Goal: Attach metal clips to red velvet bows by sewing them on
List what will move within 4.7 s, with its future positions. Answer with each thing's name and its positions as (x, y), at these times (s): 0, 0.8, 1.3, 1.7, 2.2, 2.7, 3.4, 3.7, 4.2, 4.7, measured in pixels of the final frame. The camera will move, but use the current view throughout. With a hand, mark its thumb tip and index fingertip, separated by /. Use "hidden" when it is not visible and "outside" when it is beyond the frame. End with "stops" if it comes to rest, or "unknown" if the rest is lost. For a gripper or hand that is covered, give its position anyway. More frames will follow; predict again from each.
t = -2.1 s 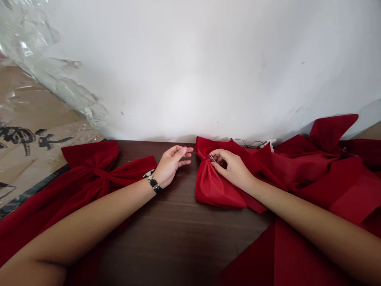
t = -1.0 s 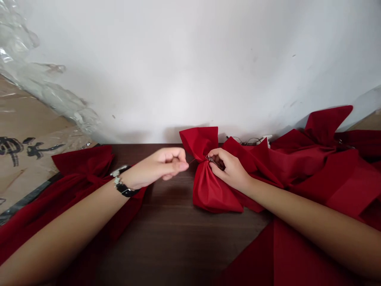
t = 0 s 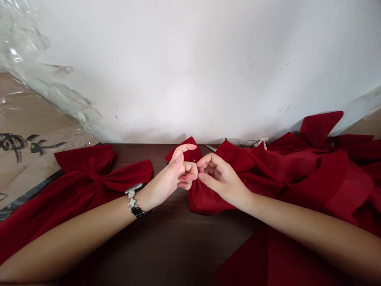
red velvet bow: (204, 191) (204, 182) (201, 169) (199, 168) (200, 186) (201, 186) (200, 195) (207, 196) stops
metal hair clip: (207, 167) (204, 169) (194, 159) (189, 154) hidden hidden hidden hidden hidden hidden
sewing needle with thread: (194, 161) (225, 143) (350, 107) hidden hidden hidden hidden (213, 166) (240, 129) (237, 129)
left hand: (186, 150)/(198, 151) (193, 172)/(198, 164) (192, 156)/(186, 168) (181, 154)/(183, 161) (201, 169)/(189, 181) (194, 176)/(205, 179) (201, 183)/(201, 179) (201, 188)/(211, 187) (203, 183)/(208, 182) (206, 179)/(207, 185)
right hand: (198, 175)/(200, 170) (225, 146)/(226, 154) unknown

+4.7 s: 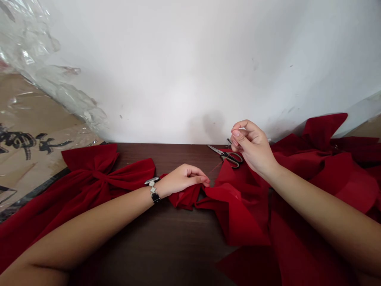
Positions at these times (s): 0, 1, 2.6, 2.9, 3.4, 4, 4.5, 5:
red velvet bow: (210, 195) (209, 195) (202, 186) stops
black-handled scissors: (226, 155) (226, 155) hidden (228, 175) (226, 173) (221, 171) (216, 169) (214, 171)
left hand: (208, 179)/(210, 185) (208, 179)/(207, 186) (199, 166)/(198, 173) stops
right hand: (232, 131)/(235, 133) (223, 150)/(223, 152) unknown

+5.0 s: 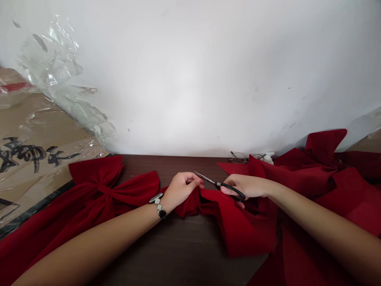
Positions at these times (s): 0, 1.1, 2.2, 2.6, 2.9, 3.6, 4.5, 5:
red velvet bow: (207, 200) (209, 199) (215, 202) (211, 201) stops
black-handled scissors: (220, 185) (225, 183) (227, 164) (226, 167) stops
left hand: (205, 179)/(203, 186) (205, 179)/(203, 185) (209, 180)/(210, 186) (207, 178)/(208, 180) (209, 180)/(209, 183) stops
right hand: (217, 192)/(235, 198) (222, 187)/(236, 196) (233, 158)/(231, 155) (207, 177)/(212, 176) (209, 176)/(209, 177) (208, 176)/(210, 179) (207, 178)/(210, 181) (209, 175)/(211, 177)

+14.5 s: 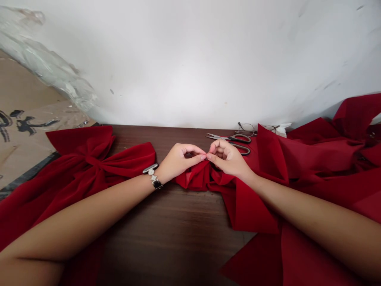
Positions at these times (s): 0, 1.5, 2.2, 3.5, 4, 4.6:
left hand: (207, 157)/(207, 158) (207, 157)/(206, 160) (203, 157)/(206, 158) (207, 158)/(206, 160) (203, 159)/(199, 160) (200, 171)/(198, 175)
right hand: (205, 155)/(213, 153) (205, 155)/(208, 157) (206, 155)/(208, 155) (205, 154)/(205, 154) (207, 150)/(212, 154) (211, 153)/(213, 156)

